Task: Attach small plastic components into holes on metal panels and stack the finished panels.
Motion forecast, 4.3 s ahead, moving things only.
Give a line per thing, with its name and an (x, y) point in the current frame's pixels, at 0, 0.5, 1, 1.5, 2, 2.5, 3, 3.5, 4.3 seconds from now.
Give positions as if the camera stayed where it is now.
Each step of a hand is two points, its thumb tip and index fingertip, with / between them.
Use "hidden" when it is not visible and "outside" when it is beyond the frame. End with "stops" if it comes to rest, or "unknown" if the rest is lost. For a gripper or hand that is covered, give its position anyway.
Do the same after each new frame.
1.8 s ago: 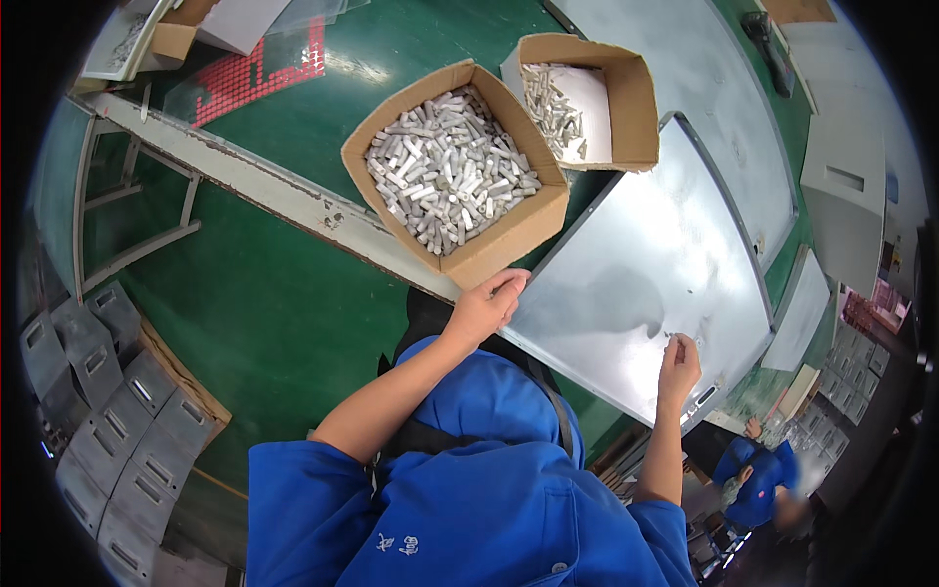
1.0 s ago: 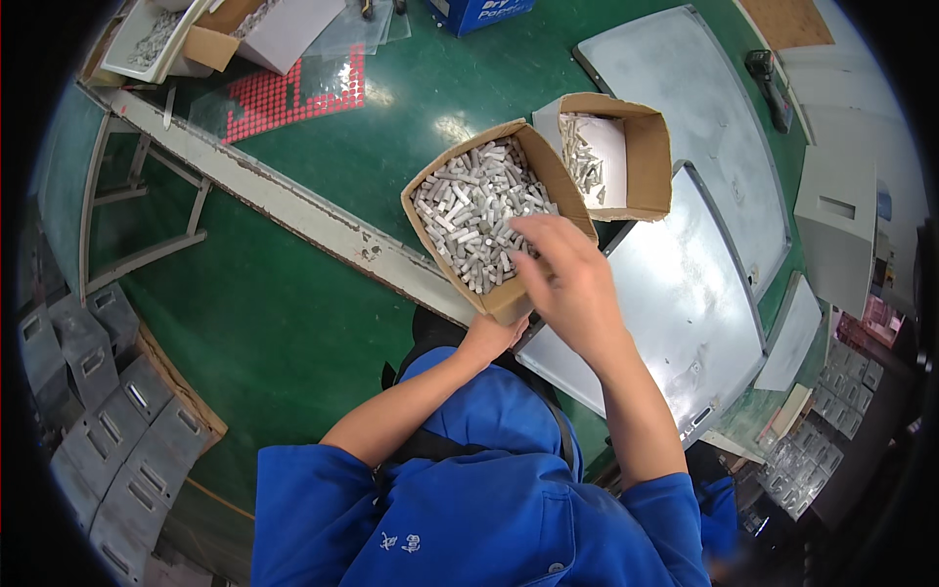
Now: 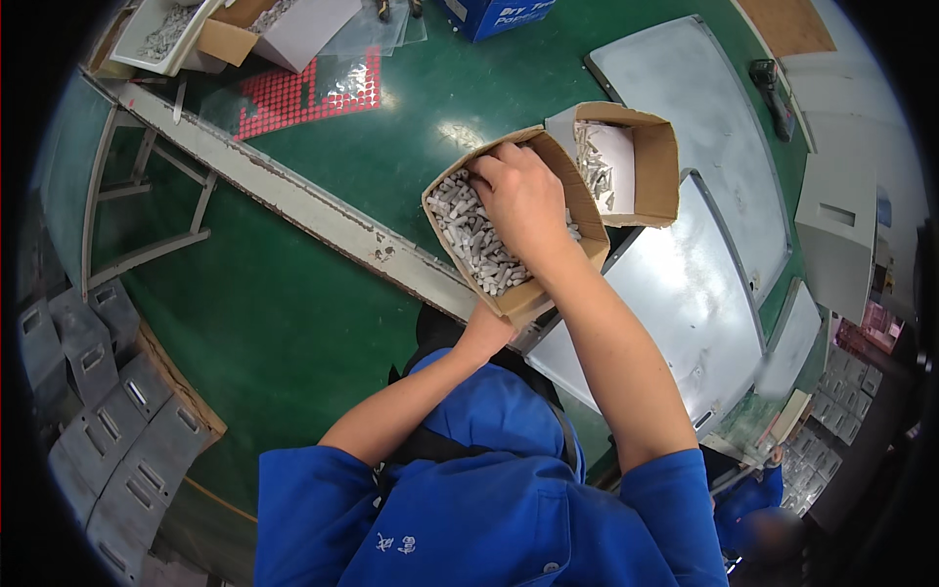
small white plastic plug: hidden (651, 251) (669, 365) (666, 367) (667, 365) (666, 368) (666, 365) hidden hidden
left hand: (530, 302)/(532, 296) (508, 321)/(509, 307) (529, 306)/(531, 302) (525, 305)/(526, 299) (527, 306)/(529, 302) (529, 309)/(530, 303) (526, 306)/(530, 299) (536, 314)/(536, 320) (536, 308)/(538, 309)
right hand: (484, 181)/(481, 169) (644, 259)/(649, 243) (677, 366)/(680, 361) (670, 371)/(670, 366) (670, 371)/(670, 368) (672, 369)/(671, 368) (671, 368)/(670, 366) (675, 342)/(683, 331) (518, 249)/(530, 198)

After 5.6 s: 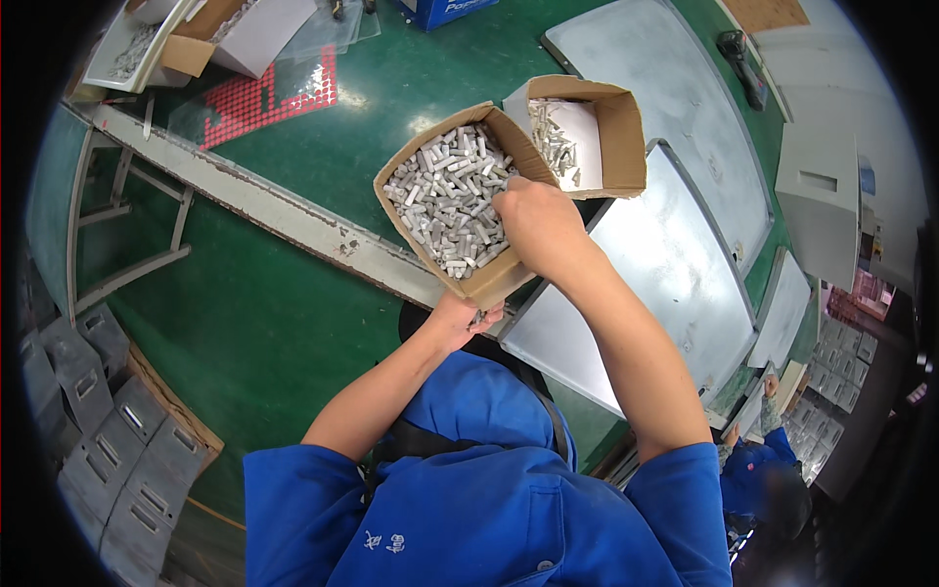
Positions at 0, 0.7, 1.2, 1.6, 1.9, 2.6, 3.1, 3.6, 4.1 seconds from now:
large curved grey metal panel: (663, 282) (663, 282) (663, 282) (663, 282) (663, 282) (663, 282) (663, 282) (663, 282) (657, 325)
small white plastic plug: hidden (648, 270) (683, 303) (682, 300) (680, 300) (678, 299) (678, 299) (682, 380) (682, 380)
right hand: (514, 216)/(512, 212) (627, 276)/(626, 266) (676, 307)/(674, 303) (676, 303)/(674, 299) (675, 301)/(674, 299) (677, 302)/(674, 300) (676, 302)/(674, 300) (670, 372)/(677, 367) (684, 428)/(681, 429)

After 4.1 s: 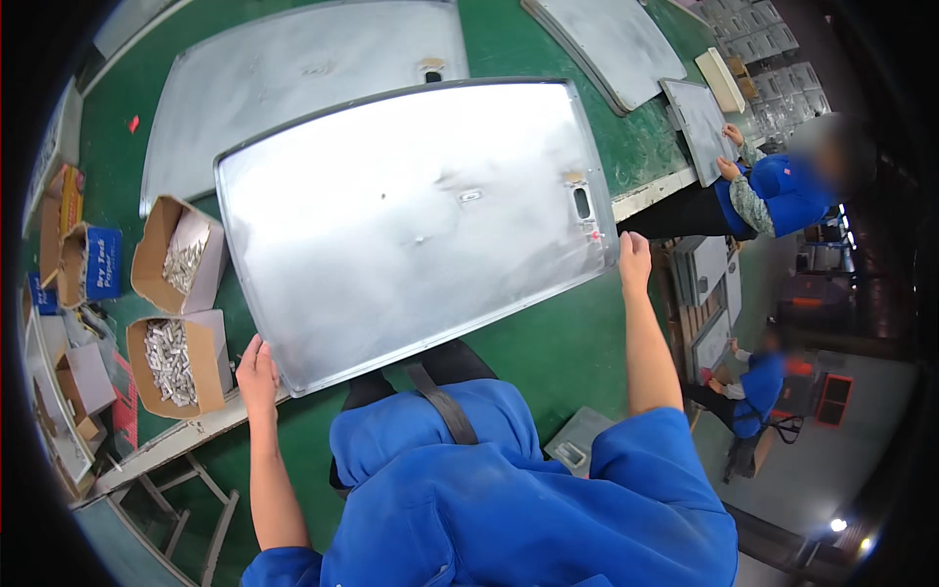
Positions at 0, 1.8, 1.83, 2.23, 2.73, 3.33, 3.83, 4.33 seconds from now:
large curved grey metal panel: (418, 220) (464, 297) (461, 297) (458, 298) (508, 205) (490, 139) (460, 106) (452, 93)
handful of small grey plugs: hidden hidden hidden hidden (619, 142) (568, 12) hidden hidden
small grey plastic plug: hidden hidden hidden hidden hidden hidden (661, 167) (617, 140)
left hand: (264, 346)/(261, 334) (208, 426)/(204, 446) (201, 420)/(202, 438) (620, 519)/(629, 488) (671, 62)/(654, 85) outside outside outside
right hand: (625, 234)/(628, 235) (717, 215)/(700, 209) (716, 217)/(698, 209) (716, 220)/(693, 208) (745, 152)/(731, 150) outside (663, 170)/(663, 168) (613, 145)/(620, 149)

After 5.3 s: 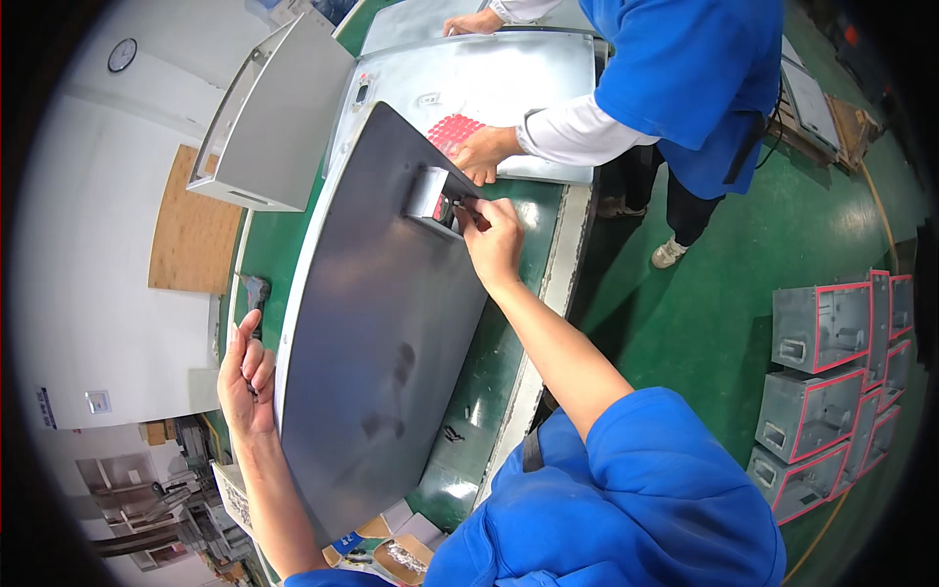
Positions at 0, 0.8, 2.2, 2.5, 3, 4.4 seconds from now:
large curved grey metal panel: (374, 320) (342, 384) (384, 322) (383, 317) (380, 319) (390, 322)
small grey plastic plug: hidden hidden (472, 206) (461, 220) (451, 225) (453, 224)
left hand: (232, 328)/(255, 312) (225, 336)/(269, 320) (231, 330)/(256, 321) (228, 336)/(250, 328) (224, 341)/(246, 332) (232, 342)/(255, 332)
right hand: (462, 210)/(470, 208) (370, 271)/(370, 263) (476, 222)/(472, 212) (470, 227)/(474, 220) (458, 229)/(462, 226) (462, 230)/(464, 223)

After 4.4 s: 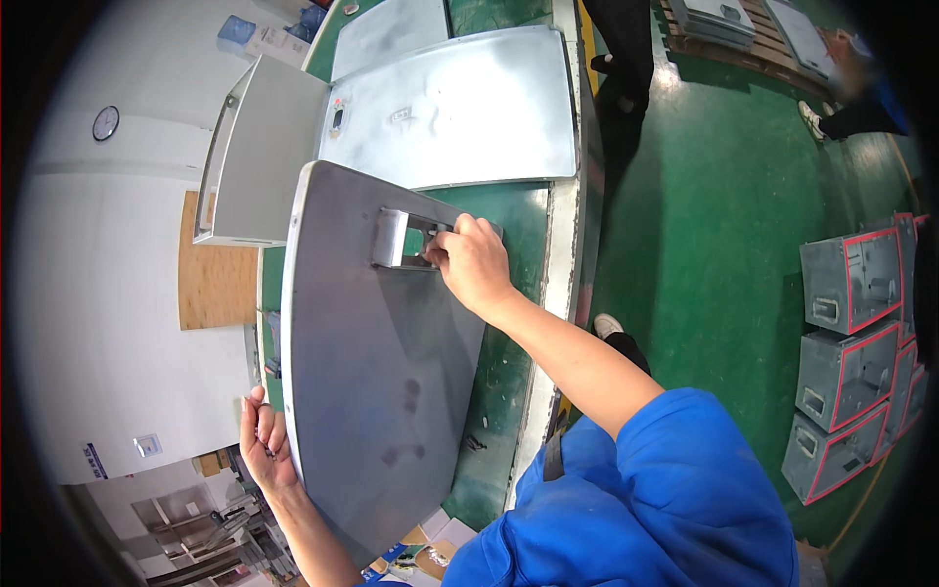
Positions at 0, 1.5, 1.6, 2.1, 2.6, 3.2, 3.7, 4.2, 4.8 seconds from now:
large curved grey metal panel: (381, 360) (371, 389) (370, 363) (369, 355) (356, 354) (363, 349) (358, 351) (361, 379) (370, 398)
handful of small grey plugs: (270, 451) hidden hidden hidden hidden hidden (262, 426) (277, 426) (287, 418)
small grey plastic plug: hidden hidden (193, 364) (411, 224) (365, 224) (366, 225) hidden hidden hidden
left hand: (242, 401)/(258, 390) (259, 391)/(266, 396) (256, 388)/(264, 392) (232, 382)/(239, 365) (227, 374)/(233, 362) (232, 375)/(241, 359) (245, 381)/(256, 368) (252, 381)/(269, 368) (241, 378)/(272, 360)
right hand: (438, 257)/(438, 250) (242, 423)/(242, 412) (218, 407)/(224, 396) (426, 226)/(424, 221) (374, 230)/(375, 226) (375, 230)/(377, 224) (392, 231)/(395, 227) (402, 228)/(408, 230) (271, 415)/(266, 400)

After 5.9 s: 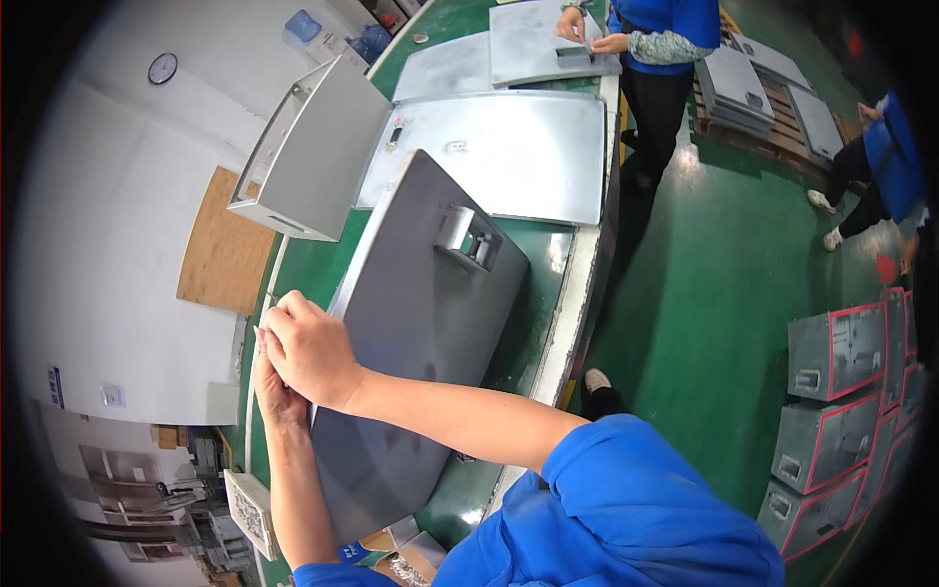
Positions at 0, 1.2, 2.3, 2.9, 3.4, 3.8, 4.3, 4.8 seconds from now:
large curved grey metal panel: (403, 345) (380, 340) (401, 337) (414, 328) (396, 347) (405, 343) (398, 355) (403, 340)
small grey plastic plug: (260, 332) (433, 233) hidden hidden hidden hidden hidden hidden
left hand: (257, 333)/(279, 318) (247, 326)/(260, 333) (259, 323)/(274, 331) (269, 311)/(282, 321) (272, 305)/(288, 317) (270, 302)/(285, 314) (273, 295)/(288, 307) (270, 292)/(285, 304)
right hand: (269, 335)/(278, 332) (440, 244)/(438, 244) (437, 237)/(442, 247) (443, 236)/(447, 242) (443, 232)/(450, 243) (443, 227)/(445, 233) (624, 197)/(625, 188) (881, 313)/(890, 304)

